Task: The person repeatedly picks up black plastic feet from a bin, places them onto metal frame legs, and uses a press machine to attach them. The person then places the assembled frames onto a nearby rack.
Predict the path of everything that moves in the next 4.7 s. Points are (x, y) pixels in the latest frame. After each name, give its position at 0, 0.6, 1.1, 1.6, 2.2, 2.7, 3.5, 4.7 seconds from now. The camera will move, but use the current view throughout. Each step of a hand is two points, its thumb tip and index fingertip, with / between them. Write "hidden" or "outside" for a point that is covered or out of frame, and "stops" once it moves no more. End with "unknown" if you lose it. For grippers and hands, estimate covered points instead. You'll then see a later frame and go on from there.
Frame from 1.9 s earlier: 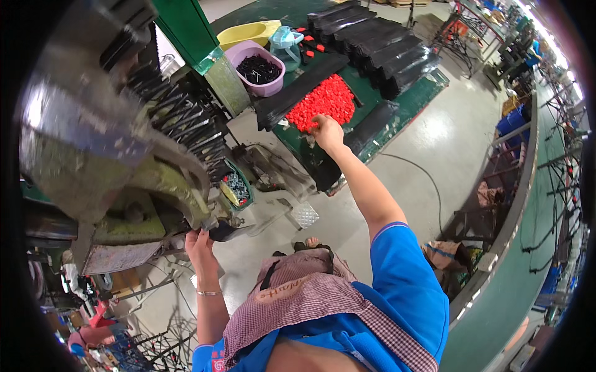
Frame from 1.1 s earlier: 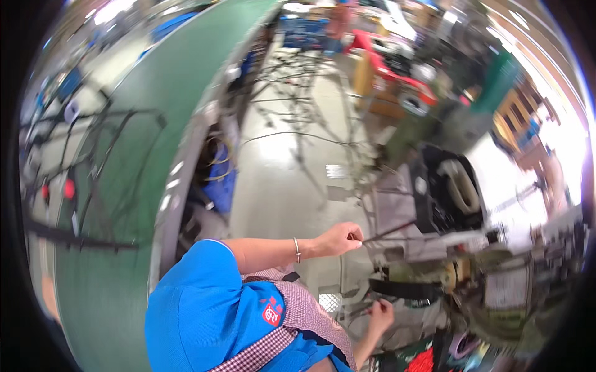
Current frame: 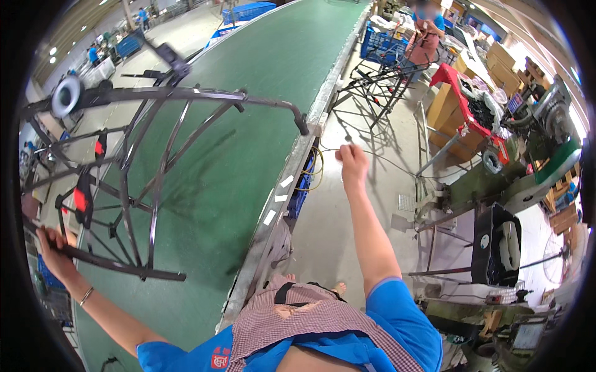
black metal stroller frame: (130, 177) (195, 166) (372, 205) (436, 244) (456, 254) (459, 254) (459, 255) (454, 239)
right hand: (343, 147)/(342, 150) (428, 179)/(418, 181) (437, 311)/(432, 312) (462, 340)/(456, 340) (478, 353)/(476, 352) (472, 349)/(472, 350) (465, 347)/(463, 354) (444, 298)/(444, 297)

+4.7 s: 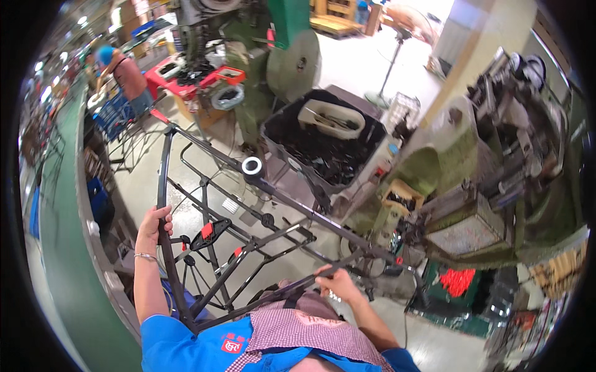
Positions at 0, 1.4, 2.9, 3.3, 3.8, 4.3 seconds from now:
black metal stroller frame: (251, 232) (172, 231) (240, 201) (231, 215) (225, 204) (217, 184)
black fabric strap: hidden hidden (245, 139) (241, 125) (229, 110) (234, 123)
small red plastic clip: (399, 261) (212, 104) hidden hidden hidden hidden
left hand: (169, 206)/(164, 209) (183, 235)/(181, 235) (169, 100)/(170, 99) (193, 92)/(195, 89) (200, 81)/(202, 80) (201, 87)/(202, 90)
right hand: (317, 279)/(317, 276) (188, 197)/(189, 196) (251, 231)/(250, 238) (235, 258)/(222, 270) (230, 236)/(223, 248) (214, 205)/(210, 217)

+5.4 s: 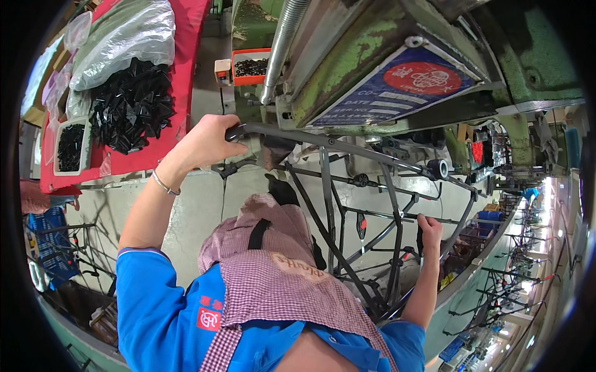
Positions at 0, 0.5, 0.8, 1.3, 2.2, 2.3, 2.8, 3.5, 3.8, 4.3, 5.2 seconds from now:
black metal stroller frame: (368, 209) (372, 210) (375, 219) (428, 263) (401, 338) (391, 348) outside (185, 364) (152, 301) (155, 291) (96, 280)
black fabric strap: (277, 149) (275, 152) (279, 150) (338, 220) (426, 324) (409, 339) (274, 359) hidden hidden hidden hidden
left hand: (242, 149)/(237, 132) (241, 156)/(230, 141) (244, 154)/(237, 137) (221, 186)/(215, 179) (507, 345)/(487, 338) (501, 370)/(477, 369) unknown
right hand: (420, 215)/(421, 228) (420, 215)/(422, 227) (415, 218)/(415, 228) (385, 233)/(385, 238) (327, 311)/(331, 306) (323, 314)/(328, 309) (260, 315)/(262, 309) (282, 288)/(279, 278) (317, 178)/(319, 165) (298, 104)/(298, 94) (307, 104)/(311, 102)

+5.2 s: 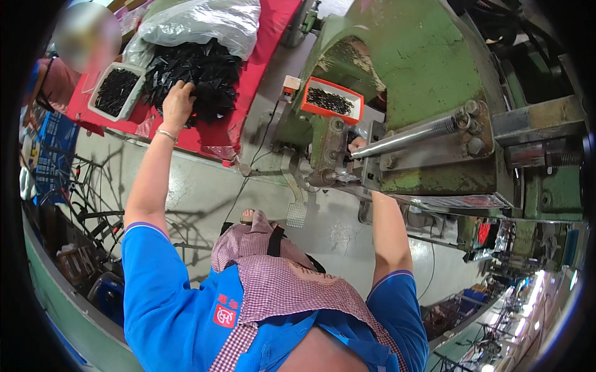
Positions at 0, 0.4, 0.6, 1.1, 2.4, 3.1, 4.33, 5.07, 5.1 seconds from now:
small black plastic piece: hidden (190, 95) (211, 130) (228, 168) (275, 200) hidden hidden hidden hidden
left hand: (193, 97)/(192, 90) (197, 92)/(194, 90) (211, 130)/(212, 120) (227, 170)/(227, 163) (276, 196)/(274, 191) (319, 166)/(318, 168) (424, 183)/(423, 175) (456, 247)/(458, 245) (454, 253)/(456, 251)
right hand: (354, 146)/(358, 146) (361, 147)/(362, 152) (356, 168)/(353, 179) (354, 162)/(356, 177) (361, 140)/(360, 142) (368, 176)/(366, 174) (450, 278)/(449, 277) (482, 254)/(481, 256) (482, 253)/(481, 256)

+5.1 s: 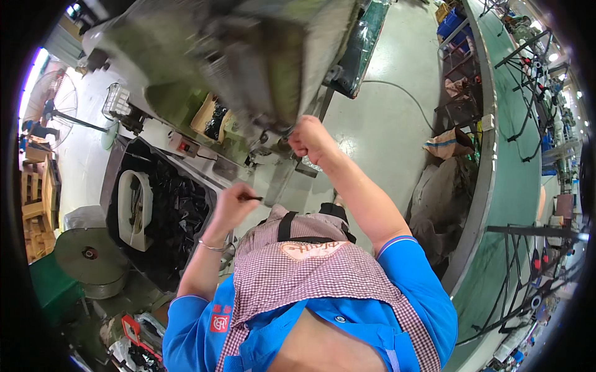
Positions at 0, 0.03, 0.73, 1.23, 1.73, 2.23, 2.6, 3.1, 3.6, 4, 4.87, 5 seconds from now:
black metal stroller frame: (526, 274) (526, 274) (526, 274) (526, 274) (526, 274) (526, 274) (526, 274) (526, 274) (526, 274) (526, 274) (516, 326) (515, 320)
black fabric strap: hidden hidden (340, 93) (374, 90) (344, 150) (316, 152) (294, 156) (300, 161) (295, 149) stops
small black plastic piece: (251, 197) (263, 198) (339, 119) (357, 88) (313, 150) (278, 145) hidden hidden hidden hidden hidden hidden
left hand: (251, 201)/(249, 196) (265, 202)/(262, 197) (339, 128)/(337, 123) (357, 101)/(359, 98) (307, 152)/(303, 150) (275, 139)/(276, 140) (271, 144)/(272, 141) (272, 154)/(265, 149) (299, 190)/(288, 194) (380, 306)/(376, 313) (549, 301)/(545, 303) (559, 284)/(554, 288)
right hand: (286, 126)/(291, 130) (284, 126)/(290, 129) (344, 85)/(341, 77) (376, 75)/(377, 71) (351, 141)/(340, 135) (318, 141)/(305, 132) (293, 136)/(286, 130) (323, 68)/(321, 62) (325, 49)/(324, 46) (335, 184)/(333, 182) (397, 326)/(396, 321) (397, 368)/(396, 363)

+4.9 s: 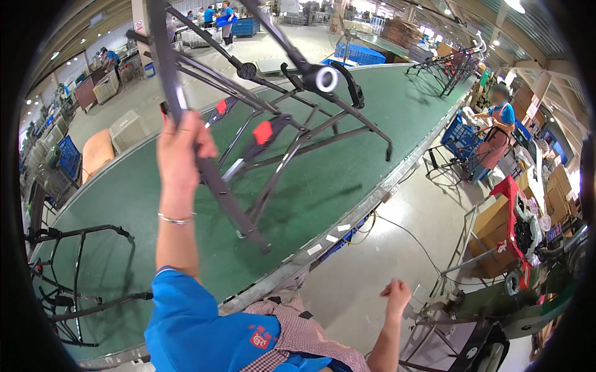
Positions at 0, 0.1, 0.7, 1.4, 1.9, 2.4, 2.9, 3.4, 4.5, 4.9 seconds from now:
black metal stroller frame: (261, 126) (245, 130) (249, 157) (412, 282) (431, 325) (433, 332) (435, 334) (436, 336) (449, 350) (432, 326)
left hand: (192, 113)/(201, 119) (146, 106)/(159, 112) (148, 95)/(162, 96) (457, 157)/(452, 161) (478, 235)/(473, 237) (478, 264)/(474, 265) (479, 272)/(475, 272) stops
right hand: (396, 280)/(392, 283) (432, 245)/(426, 248) (427, 279)/(420, 282) outside outside unknown

